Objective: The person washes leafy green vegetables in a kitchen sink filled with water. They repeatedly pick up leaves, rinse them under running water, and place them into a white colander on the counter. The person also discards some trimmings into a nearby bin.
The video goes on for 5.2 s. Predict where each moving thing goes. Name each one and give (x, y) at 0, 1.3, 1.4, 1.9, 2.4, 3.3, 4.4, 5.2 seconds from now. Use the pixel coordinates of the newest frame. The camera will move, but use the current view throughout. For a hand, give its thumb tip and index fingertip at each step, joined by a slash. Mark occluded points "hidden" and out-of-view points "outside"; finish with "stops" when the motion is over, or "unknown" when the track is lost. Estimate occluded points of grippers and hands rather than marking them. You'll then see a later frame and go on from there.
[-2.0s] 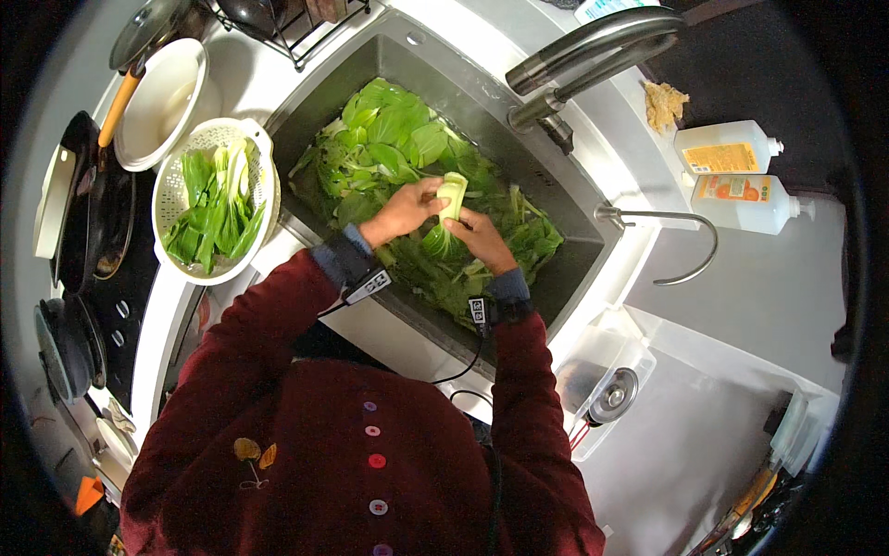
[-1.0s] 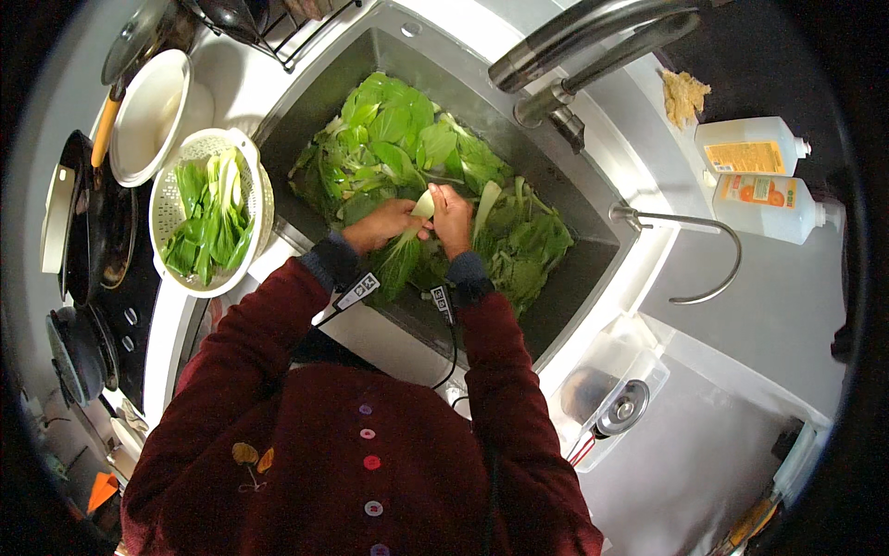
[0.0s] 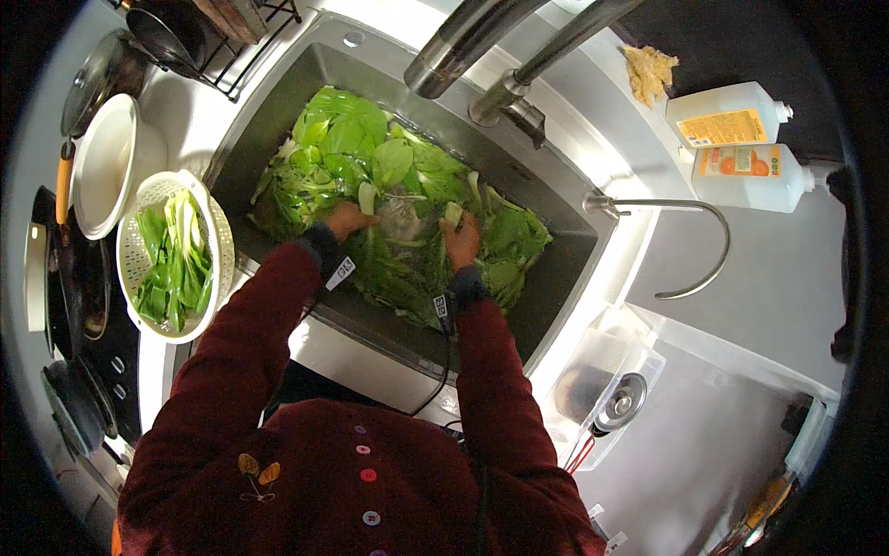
bok choy leaves with thick pale stalks: (367, 214) (396, 239) (395, 238) (387, 243) (383, 234) (396, 226) (390, 211) (365, 204)
left hand: (374, 216)/(363, 223) (409, 235)/(409, 233) (410, 233)/(409, 233) (401, 233)/(398, 245) (397, 233)/(389, 235) (400, 217)/(401, 217) (406, 198)/(407, 196) (361, 152)/(366, 163)
right hand: (443, 218)/(459, 209) (420, 202)/(421, 201) (422, 199)/(426, 202) (409, 203)/(413, 213) (422, 218)/(441, 206) (404, 225)/(407, 220) (406, 232)/(408, 226) (427, 223)/(421, 223)

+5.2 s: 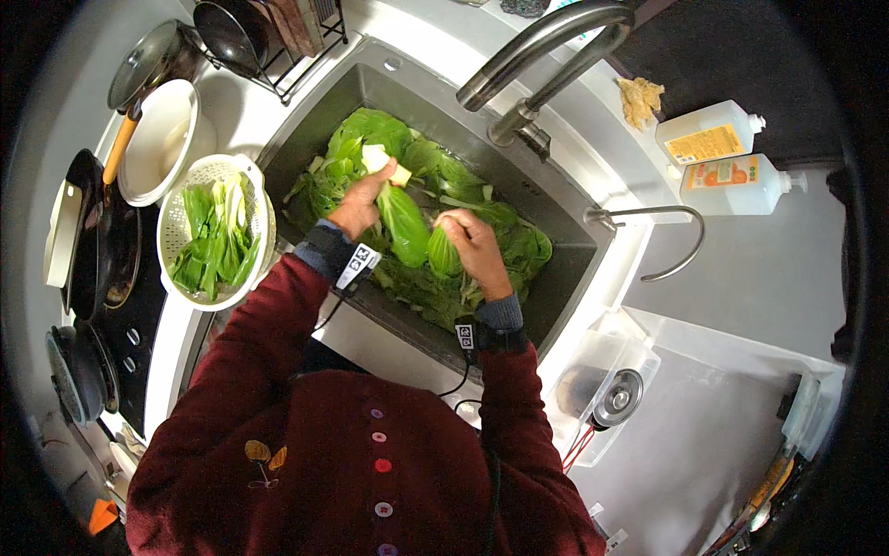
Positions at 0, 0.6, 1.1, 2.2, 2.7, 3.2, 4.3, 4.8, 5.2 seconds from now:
bok choy leaves with thick pale stalks: (396, 206) (405, 231) (399, 240) (404, 238) (380, 235) (388, 249) (193, 241) (317, 235) (389, 260)
left hand: (396, 160)/(399, 171) (428, 233)/(427, 221) (420, 228)/(422, 220) (412, 203)/(416, 204) (399, 209)/(405, 205) (399, 221)/(406, 215) (177, 192)/(199, 184) (311, 201)/(328, 197) (377, 209)/(377, 203)
right hand: (450, 220)/(444, 222) (431, 220)/(433, 218) (432, 225)/(426, 225) (440, 218)/(434, 214) (431, 238)/(428, 228) (398, 235)/(397, 227) (237, 221)/(238, 196) (316, 237)/(317, 235) (378, 253)/(382, 252)

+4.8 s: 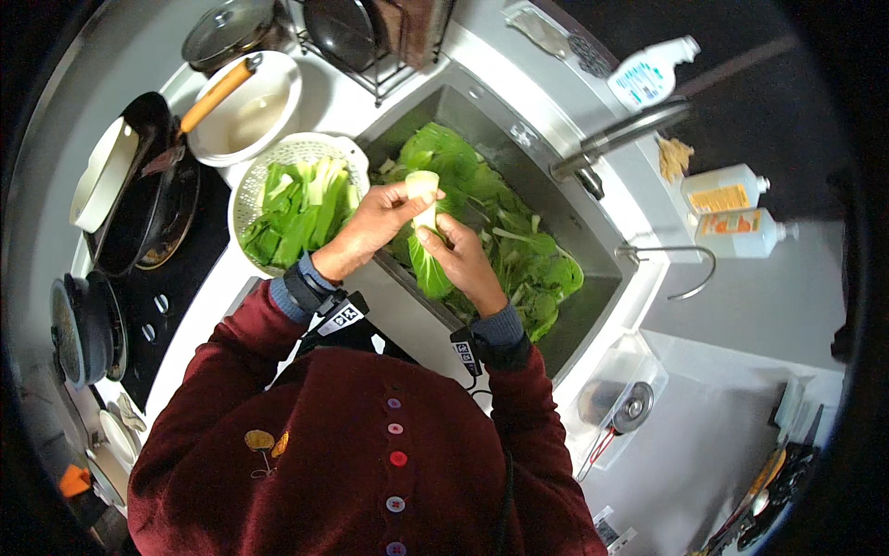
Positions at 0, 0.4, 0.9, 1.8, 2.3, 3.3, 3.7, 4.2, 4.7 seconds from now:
bok choy leaves with thick pale stalks: (426, 229) (476, 261) (489, 267) (487, 265) (465, 233) (287, 227) (284, 212) stops
bunch of broad green bok choy leaves: hidden hidden hidden hidden hidden hidden (495, 249) (516, 251) (474, 239)
left hand: (430, 198)/(438, 198) (473, 217)/(473, 212) (450, 206)/(450, 201) (503, 226)/(504, 227) (460, 194)/(472, 202) (299, 202)/(278, 157) (452, 285)/(456, 269) (452, 263)/(452, 259) (466, 220)/(471, 216)
right hand: (422, 232)/(418, 230) (468, 255)/(466, 255) (479, 262)/(478, 266) (486, 254)/(481, 252) (493, 245)/(493, 239) (514, 239)/(513, 238) (499, 249)/(505, 235) (513, 252)/(510, 247) (488, 256)/(484, 246)

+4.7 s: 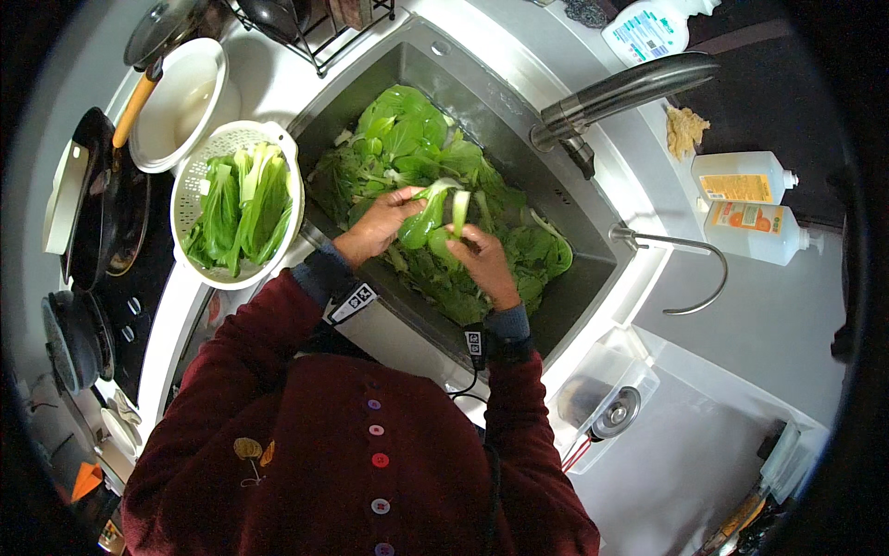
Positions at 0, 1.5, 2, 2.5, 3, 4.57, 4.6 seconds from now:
bunch of broad green bok choy leaves: (435, 222) (393, 224) (393, 226) (438, 231) (431, 238) (432, 232) (434, 230)
left hand: (425, 200)/(433, 195) (395, 206)/(399, 206) (395, 206)/(399, 207) (448, 229)/(447, 220) (440, 241)/(438, 227) (442, 234)/(432, 228) (441, 233)/(432, 227)
right hand: (450, 243)/(448, 230) (491, 219)/(501, 208) (480, 222)/(479, 221) (456, 234)/(460, 226) (467, 206)/(464, 207) (464, 205)/(466, 203) (469, 201)/(471, 200)

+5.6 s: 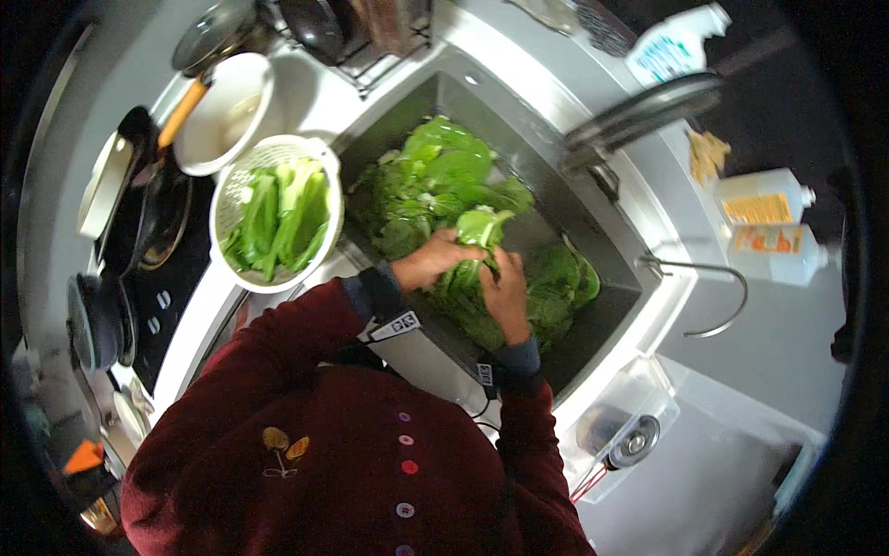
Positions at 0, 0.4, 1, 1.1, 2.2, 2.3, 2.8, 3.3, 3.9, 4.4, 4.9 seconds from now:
bunch of broad green bok choy leaves: (472, 254) (347, 223) (282, 220) (262, 222) stops
bunch of small bok choy leaves and stems: hidden hidden hidden hidden (442, 254) (427, 255) (400, 269) (414, 238) (451, 269) (469, 265) (450, 259)
left hand: (485, 254)/(483, 243) (349, 235)/(353, 211) (269, 194)/(236, 160) (267, 191)/(238, 168) (452, 243)/(460, 255) (431, 236)/(442, 258) (413, 264)/(407, 278) (432, 229)/(428, 239) (450, 221)/(472, 249) (477, 264)/(474, 260) (462, 260)/(459, 261)
right hand: (483, 266)/(494, 248) (475, 267)/(488, 234) (479, 262)/(482, 254) (462, 268)/(467, 263) (464, 288)/(469, 279) (474, 268)/(479, 263) (411, 229)/(410, 226) (484, 226)/(484, 218) (498, 263)/(490, 250) (494, 255)/(492, 249) (462, 234)/(458, 233)

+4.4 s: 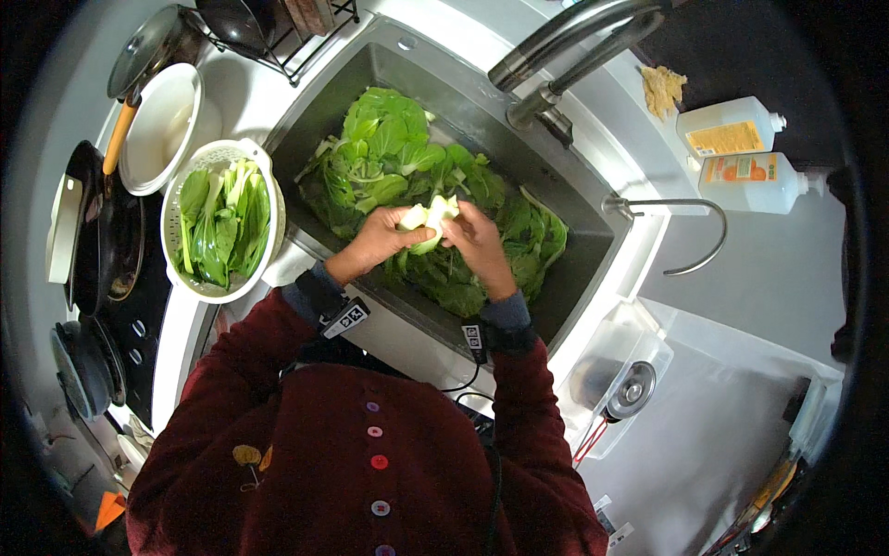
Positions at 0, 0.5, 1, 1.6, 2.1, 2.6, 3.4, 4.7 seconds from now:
bunch of small bok choy leaves and stems: (425, 234) (406, 231) (384, 226) (419, 233) (415, 228) (380, 213) (202, 190) (207, 203)
left hand: (432, 231)/(429, 228) (418, 230)/(416, 231) (400, 209)/(395, 213) (427, 226)/(426, 227) (421, 221)/(421, 221) (401, 198)/(404, 201) (208, 223)/(191, 189) (220, 245)/(216, 228)
right hand: (448, 219)/(446, 213) (413, 202)/(410, 203) (460, 265)/(474, 251) (459, 229)/(453, 213) (454, 218)/(450, 205) (471, 214)/(464, 210) (444, 222)/(443, 222) (257, 223)/(253, 209)

